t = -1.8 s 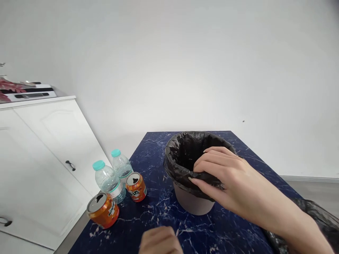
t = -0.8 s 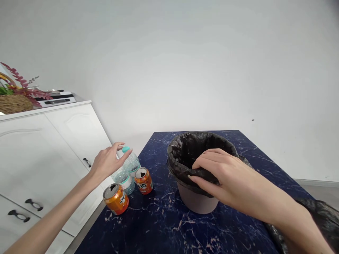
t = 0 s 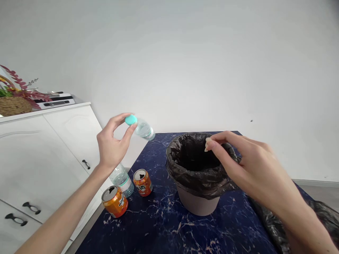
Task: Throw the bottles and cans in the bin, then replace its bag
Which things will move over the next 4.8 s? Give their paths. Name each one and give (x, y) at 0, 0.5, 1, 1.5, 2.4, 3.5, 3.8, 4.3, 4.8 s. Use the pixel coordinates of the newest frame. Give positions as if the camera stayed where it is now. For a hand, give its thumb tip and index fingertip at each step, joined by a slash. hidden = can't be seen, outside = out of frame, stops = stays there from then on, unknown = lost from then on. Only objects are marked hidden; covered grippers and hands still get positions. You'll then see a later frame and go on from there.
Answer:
clear plastic bottle with teal cap: (141, 128) (207, 116) (206, 139) (197, 145) hidden hidden hidden hidden hidden
clear plastic bottle with teal cap: (122, 181) (122, 181) (122, 181) (122, 181) (122, 181) (111, 154) (108, 147) (216, 125) (212, 143)
black plastic bin bag: (197, 166) (197, 166) (197, 166) (197, 166) (203, 159) (207, 162) stops
left hand: (137, 124)/(132, 115) (188, 93)/(173, 79) (208, 119)/(203, 109) (204, 132)/(202, 125) (185, 123)/(188, 130) unknown
right hand: (209, 144)/(208, 149) (224, 124)/(211, 126) (217, 126)/(209, 140) (211, 135)/(202, 135) (216, 129)/(209, 128) (214, 137)/(209, 128) (213, 139)/(207, 131) (228, 133)/(223, 122) (237, 134)/(228, 122)

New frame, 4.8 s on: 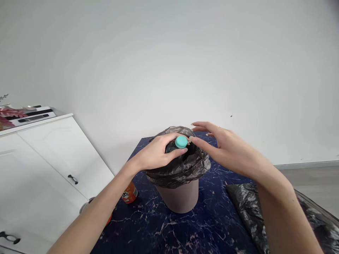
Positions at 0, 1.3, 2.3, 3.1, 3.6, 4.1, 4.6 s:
clear plastic bottle with teal cap: (179, 147) (182, 153) stops
short orange soda can: (130, 193) (130, 193) (151, 147) (160, 164) (160, 164) (160, 164) hidden
tall orange Mirinda can: (101, 214) (101, 214) (101, 214) (101, 214) (101, 215) (97, 158) (167, 156)
left hand: (188, 151)/(191, 141) (130, 184)/(123, 170) (151, 154)/(130, 120) (127, 153)/(125, 143) (106, 207)/(100, 194) (115, 154)/(77, 136) (177, 154)/(166, 135)
right hand: (191, 137)/(190, 125) (178, 146)/(177, 137) (187, 143)/(182, 134) (185, 141)/(181, 134) (178, 147)/(176, 139) (178, 147)/(175, 138) (183, 144)/(179, 135)

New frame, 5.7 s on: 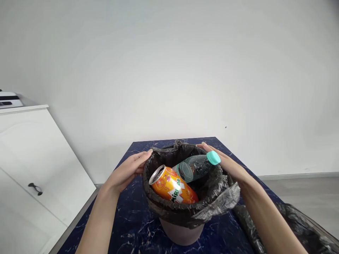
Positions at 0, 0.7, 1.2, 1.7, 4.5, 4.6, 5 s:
black plastic bin bag: (188, 189) (189, 190) (191, 185) (184, 183) (194, 177) (191, 177) (183, 164)
left hand: (154, 154)/(153, 161) (144, 144)/(138, 150) unknown
right hand: (202, 144)/(195, 147) (214, 138)/(213, 136) (235, 130)/(236, 127) (235, 133)/(247, 131) (244, 155)/(219, 147) (231, 149)/(222, 149) (242, 131)/(236, 134)

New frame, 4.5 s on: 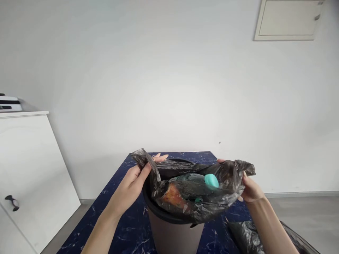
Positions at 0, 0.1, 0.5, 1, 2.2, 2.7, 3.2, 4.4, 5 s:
black plastic bin bag: (193, 190) (191, 190) (184, 177) (184, 186) (177, 187) (172, 187) (174, 189) (189, 192) (186, 188)
left hand: (157, 163)/(162, 167) (154, 158)/(159, 160) (128, 153)/(133, 152) (136, 152)/(140, 166) (140, 160)/(152, 182) (125, 153)/(136, 166) (124, 153)/(131, 166) (149, 165)/(158, 180) (150, 165)/(161, 182)
right hand: (237, 170)/(215, 162) (226, 165)/(219, 164) (234, 149)/(230, 151) (235, 148)/(234, 154) (178, 139)/(170, 148) (183, 129)/(189, 142) (205, 135)/(193, 135) (252, 184)/(214, 161) (206, 144)/(196, 152)

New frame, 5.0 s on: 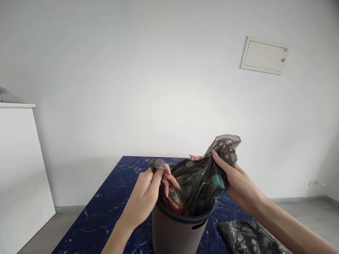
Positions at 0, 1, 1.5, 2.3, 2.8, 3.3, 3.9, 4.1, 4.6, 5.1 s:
black plastic bin bag: (195, 185) (181, 198) (195, 208) (196, 205) (191, 219) (195, 212) (188, 218) (188, 216) (186, 213) (182, 210)
left hand: (167, 164)/(174, 180) (164, 185)/(175, 187) (180, 205)/(198, 200) (190, 198)/(177, 174) (179, 196)/(185, 196) (190, 208)/(191, 205) (191, 183)/(196, 188) (190, 182)/(192, 187) (187, 183)/(185, 187) (174, 179)/(168, 185)
right hand: (211, 150)/(200, 157) (166, 236)/(162, 196) unknown

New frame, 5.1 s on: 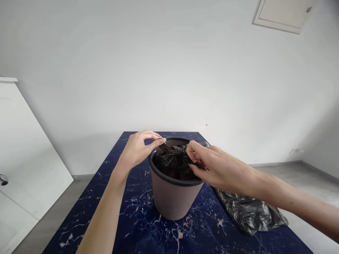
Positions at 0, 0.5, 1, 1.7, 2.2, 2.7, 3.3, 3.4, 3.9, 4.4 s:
black plastic bin bag: (176, 161) (176, 162) (179, 158) (178, 164) (178, 167) (182, 163) (175, 162) (175, 160) (171, 159) (169, 161)
left hand: (170, 139)/(164, 146) (165, 137)/(163, 143) (162, 139)/(160, 133) (172, 188)/(175, 143) (176, 185)/(179, 156) (171, 151)/(167, 160) (158, 148)/(159, 147) (160, 145)/(160, 146) (163, 137)/(162, 141) (164, 135)/(158, 143)
right hand: (197, 165)/(198, 163) (176, 154)/(176, 144) (176, 144)/(181, 146) (172, 138)/(171, 144) (170, 145)/(167, 150) (177, 136)/(179, 133) (201, 161)/(195, 161) (204, 164)/(204, 165) (198, 178)/(187, 154) (186, 183)/(198, 163)

